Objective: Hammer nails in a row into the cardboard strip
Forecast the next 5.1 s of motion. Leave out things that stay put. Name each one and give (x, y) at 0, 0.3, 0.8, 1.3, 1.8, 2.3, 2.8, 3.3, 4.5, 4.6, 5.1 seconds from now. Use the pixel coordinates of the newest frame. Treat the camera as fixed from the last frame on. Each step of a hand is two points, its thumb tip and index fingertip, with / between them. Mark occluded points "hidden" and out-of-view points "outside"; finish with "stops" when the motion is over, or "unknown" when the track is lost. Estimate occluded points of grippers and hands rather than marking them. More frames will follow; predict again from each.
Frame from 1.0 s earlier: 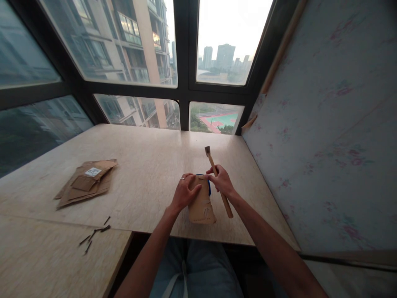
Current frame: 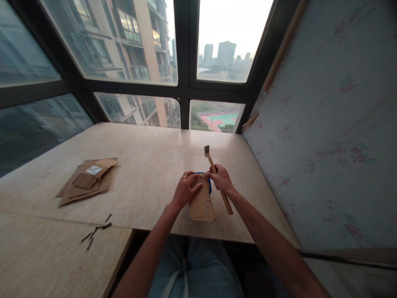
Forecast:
wooden-handled hammer: (218, 179) (221, 179) (221, 184) (222, 186) (235, 200) (235, 207) (236, 209) (236, 213) (234, 207) stops
dark nail: (89, 245) (89, 245) (89, 245) (89, 245) (89, 245) (84, 252) (78, 260) (79, 257) (170, 183) (173, 182) (201, 169)
left hand: (201, 184)/(199, 176) (200, 183)/(199, 176) (201, 180)/(200, 173) (199, 178)/(197, 171) (137, 192)/(136, 187) (90, 239)/(92, 232) (87, 256)/(88, 255) (83, 253)/(87, 252) (172, 181)/(173, 179) (176, 178)/(177, 176) (202, 169)/(204, 165)
right hand: (207, 173)/(210, 171) (209, 171)/(213, 171) (211, 176)/(215, 175) (210, 177)/(215, 176) (224, 191)/(225, 195) (225, 201)/(227, 201) (225, 202)/(228, 203) (226, 201)/(229, 202) (227, 196)/(230, 196) stops

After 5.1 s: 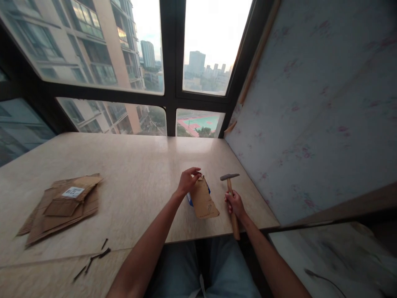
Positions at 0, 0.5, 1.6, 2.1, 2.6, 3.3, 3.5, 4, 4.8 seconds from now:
wooden-handled hammer: (232, 203) (232, 202) (233, 204) (234, 204) (241, 194) (231, 184) (231, 186) stops
right hand: (226, 193)/(227, 194) (227, 193)/(228, 194) (228, 193)/(229, 194) (228, 193)/(228, 194) (235, 186)/(233, 187) (220, 180)/(221, 182) (219, 182)/(219, 183) (221, 184)/(220, 185) (219, 182)/(221, 186)

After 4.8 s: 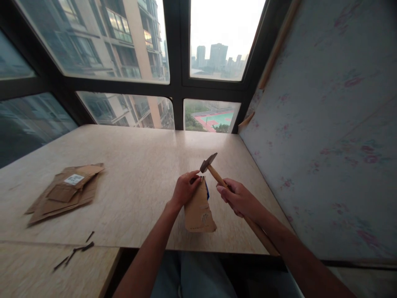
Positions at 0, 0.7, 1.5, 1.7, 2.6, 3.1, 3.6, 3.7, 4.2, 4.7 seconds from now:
wooden-handled hammer: (236, 198) (235, 198) (234, 208) (229, 214) (222, 215) (227, 216) (232, 200) stops
right hand: (217, 187)/(221, 193) (216, 187)/(218, 191) (213, 198)/(219, 197) (212, 202)/(218, 200) (207, 198)/(215, 196) (213, 195)/(218, 199) (214, 185)/(218, 192) (213, 184)/(216, 191) stops

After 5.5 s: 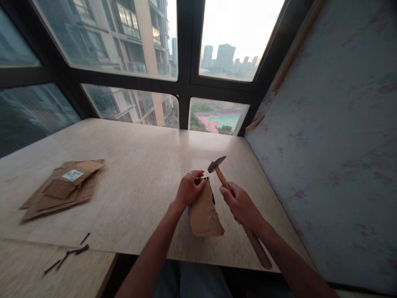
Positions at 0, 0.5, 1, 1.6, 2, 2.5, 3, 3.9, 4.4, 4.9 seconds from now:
wooden-handled hammer: (237, 208) (238, 207) (239, 207) (239, 207) (242, 204) (247, 219) (256, 242) hidden hidden hidden
dark nail: (51, 267) (51, 267) (51, 267) (51, 267) (51, 267) (51, 267) (51, 267) (42, 278) (36, 285) outside
left hand: (203, 181)/(205, 173) (205, 180)/(206, 181) (205, 180)/(207, 181) (204, 180)/(207, 182) (205, 180)/(206, 182) (204, 180)/(206, 181) (176, 186)/(176, 180) (52, 281)/(58, 271) (42, 280)/(52, 272) outside/(55, 295)
right hand: (222, 187)/(225, 196) (222, 189)/(223, 196) (220, 190)/(222, 198) (221, 190)/(224, 198) (223, 188)/(225, 195) (228, 197)/(226, 203) (241, 223)/(238, 225) unknown

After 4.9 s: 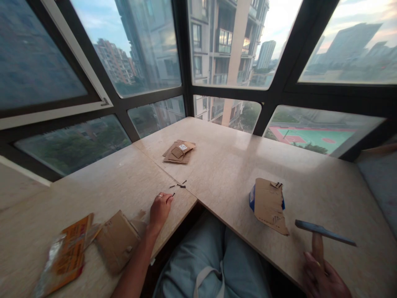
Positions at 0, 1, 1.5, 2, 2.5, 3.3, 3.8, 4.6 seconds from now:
wooden-handled hammer: hidden (319, 279) (319, 273) (316, 269) (316, 269) (315, 269) (316, 269) (335, 217)
dark nail: (172, 195) (218, 177) (275, 175) (277, 180) stops
left hand: (171, 197)/(173, 197) (220, 181)/(218, 180) (273, 176)/(272, 176) (274, 179)/(274, 179) (274, 180)/(275, 180) (271, 180)/(277, 182) stops

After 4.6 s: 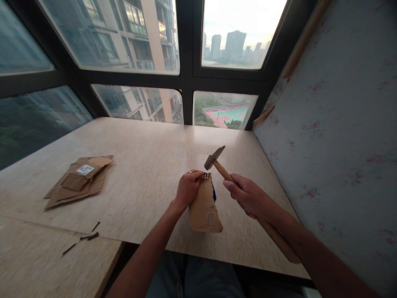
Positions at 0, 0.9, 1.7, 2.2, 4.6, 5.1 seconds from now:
wooden-handled hammer: (248, 200) (246, 200) (246, 198) (248, 201) hidden (251, 233)
dark nail: (69, 249) (69, 249) (69, 249) (69, 249) (56, 249) (100, 224)
left hand: (202, 176)/(207, 178) (202, 176)/(207, 180) (204, 176)/(209, 177) (204, 177)/(208, 176) (51, 255)/(52, 252) (96, 231)/(94, 228)

